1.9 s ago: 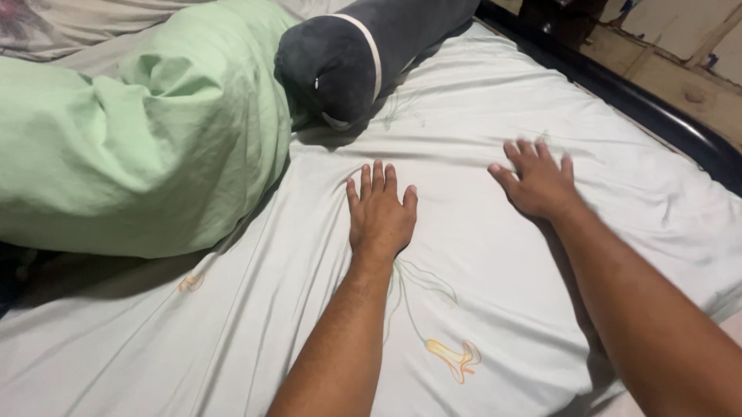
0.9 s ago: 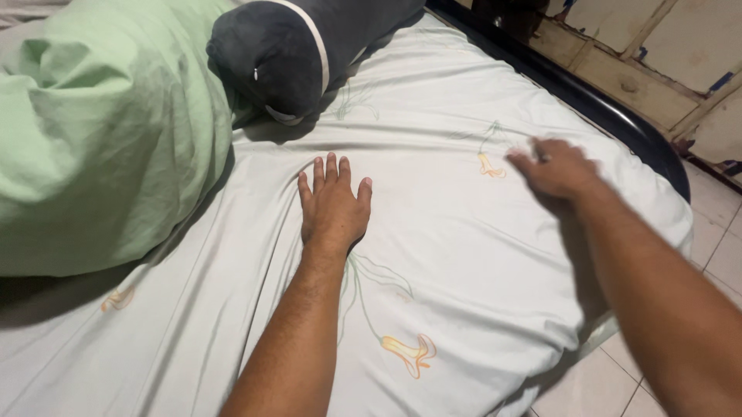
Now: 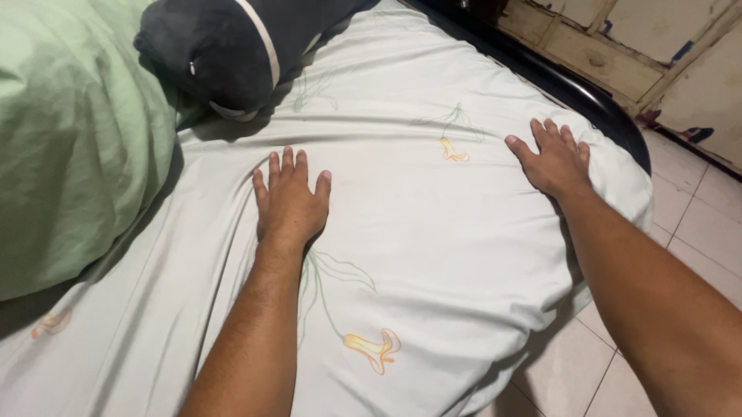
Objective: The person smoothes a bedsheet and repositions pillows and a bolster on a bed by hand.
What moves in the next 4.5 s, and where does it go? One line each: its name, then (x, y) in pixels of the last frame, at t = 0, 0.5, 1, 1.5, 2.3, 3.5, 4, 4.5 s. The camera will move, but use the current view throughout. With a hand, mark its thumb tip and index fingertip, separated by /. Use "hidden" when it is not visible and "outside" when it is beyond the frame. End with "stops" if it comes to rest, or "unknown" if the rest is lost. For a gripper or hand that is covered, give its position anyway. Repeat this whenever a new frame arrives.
left hand: (325, 176)/(300, 154) (325, 177)/(300, 155) (325, 176)/(300, 155) (326, 177)/(299, 155) (326, 172)/(294, 153) (326, 169)/(293, 149) (320, 157)/(311, 141) (266, 147)/(252, 133)

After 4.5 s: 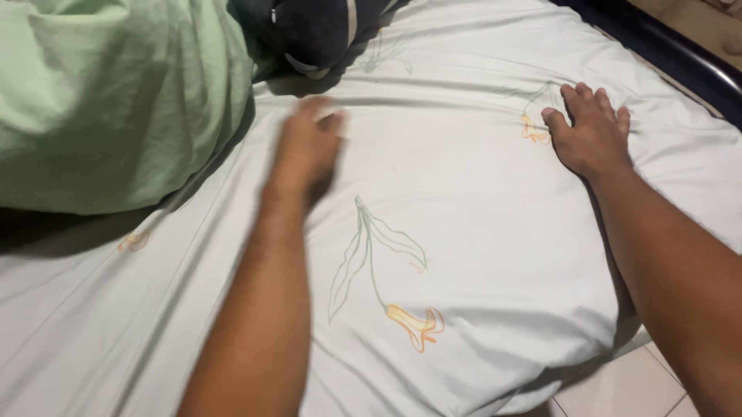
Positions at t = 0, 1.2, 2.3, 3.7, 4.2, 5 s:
white floral bedsheet: (435, 191) (417, 191) (435, 199) (442, 164) (420, 164) (401, 119)
gray and white cat plush bolster: (313, 29) (313, 29) (313, 29) (313, 29) (313, 29) outside
light green pillow: (122, 104) (118, 86) outside stops
left hand: (336, 114)/(323, 100) (250, 108)/(234, 97) (371, 119)/(353, 98) (371, 116)/(360, 80) (355, 128)/(340, 96) (309, 28)/outside
right hand: (548, 116)/(566, 89) (543, 116)/(565, 88) (547, 117)/(566, 91) (514, 84)/(548, 50) (454, 98)/(480, 75) (442, 114)/(477, 90)

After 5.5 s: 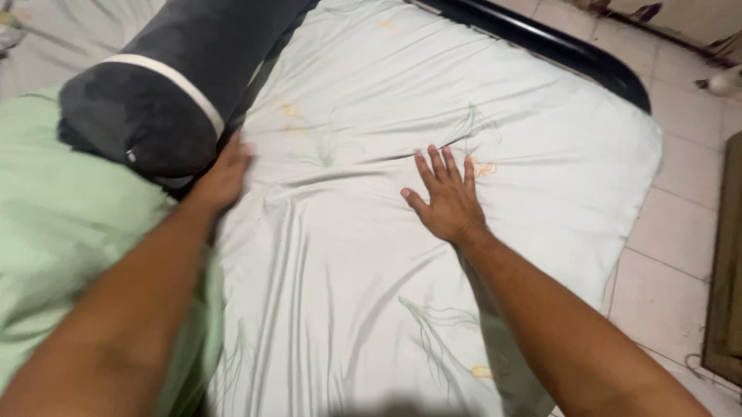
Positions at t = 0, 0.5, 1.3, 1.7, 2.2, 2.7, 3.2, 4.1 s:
white floral bedsheet: (365, 208) (358, 200) (357, 202) (342, 205) (347, 200) (351, 197) (360, 200) (384, 206)
gray and white cat plush bolster: (185, 75) (179, 80) (80, 66) stops
left hand: (255, 152)/(249, 131) (236, 157)/(220, 135) (230, 166)/(210, 136) (219, 159)/(201, 132) (216, 166)/(192, 135) (196, 136)/(175, 115) (292, 143)/(274, 116) (237, 96)/(214, 84)
right hand: (404, 192)/(419, 153) (368, 162)/(374, 126) (387, 153)/(394, 129) (348, 122)/(350, 94) (379, 129)/(389, 97) (382, 141)/(395, 106) (384, 144)/(395, 107) (422, 124)/(433, 94)

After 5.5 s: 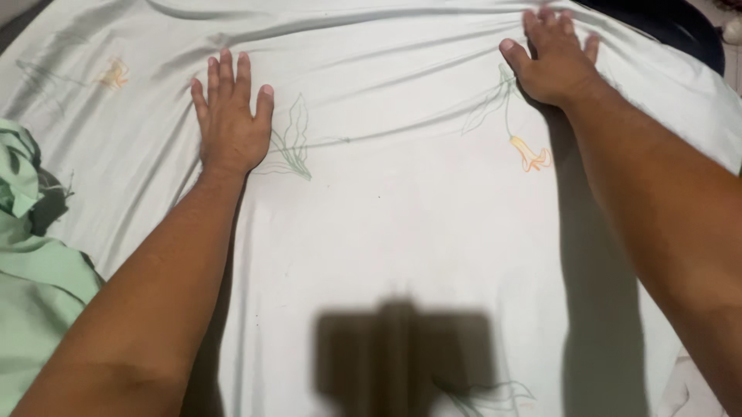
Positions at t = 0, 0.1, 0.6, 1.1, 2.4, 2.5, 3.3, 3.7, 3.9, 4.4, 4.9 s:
white floral bedsheet: (383, 197) (381, 196) (384, 182) (381, 189) (388, 173) (393, 166) (368, 139) stops
left hand: (270, 91)/(242, 55) (269, 91)/(241, 55) (270, 84)/(243, 48) (268, 82)/(242, 47) (262, 83)/(239, 61) (262, 82)/(242, 61) (288, 70)/(260, 31) (191, 4)/outside (184, 4)/outside (128, 25)/(109, 10) (257, 39)/outside
right hand: (504, 48)/(531, 11) (499, 39)/outside (543, 78)/(577, 49) (539, 98)/(572, 61) (532, 99)/(573, 58) (531, 96)/(573, 55) (427, 51)/(451, 19) (433, 58)/(460, 19) stops

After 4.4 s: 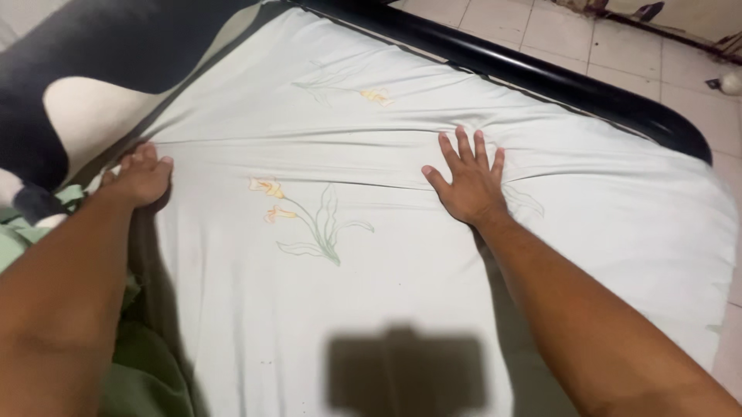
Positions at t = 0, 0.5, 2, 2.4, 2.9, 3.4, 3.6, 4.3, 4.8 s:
white floral bedsheet: (371, 237) (372, 241) (381, 233) (378, 246) (374, 253) (373, 247) (372, 248) (377, 253) (397, 238)
left hand: (166, 158)/(149, 145) (275, 166)/(254, 134) (283, 171)/(259, 137) (282, 172)/(260, 139) (282, 174)/(261, 143) (280, 172)/(259, 140) (278, 173)/(256, 140) (275, 173)/(252, 143) (190, 172)/(180, 145)
right hand: (425, 171)/(444, 136) (426, 170)/(444, 135) (450, 139)/(466, 109) (439, 177)/(462, 147) (437, 184)/(456, 147) (452, 193)/(476, 157) (461, 188)/(491, 149) (480, 178)/(510, 143) (455, 191)/(480, 157)

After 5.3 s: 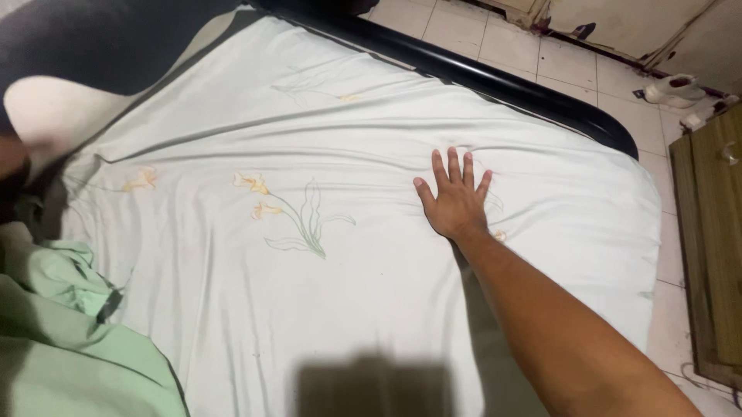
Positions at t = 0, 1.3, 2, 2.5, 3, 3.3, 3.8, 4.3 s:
white floral bedsheet: (359, 226) (353, 243) (358, 258) (370, 261) (389, 263) (395, 257) (404, 263) (397, 260)
gray and white cat plush bolster: (81, 70) (107, 150) (139, 153) (145, 162) stops
left hand: (67, 132)/(48, 116) (219, 216)/(199, 185) (236, 212)/(217, 185) (314, 189)/(297, 162) (352, 210)/(341, 174) (353, 214)/(338, 173) (353, 212)/(337, 174) (326, 171)/(313, 141)
right hand: (418, 182)/(439, 154) (413, 178)/(435, 148) (435, 218)/(459, 187) (436, 213)/(457, 181) (445, 196)/(464, 160) (437, 151)/(444, 129) (453, 155)/(474, 123) (495, 202)/(519, 174)

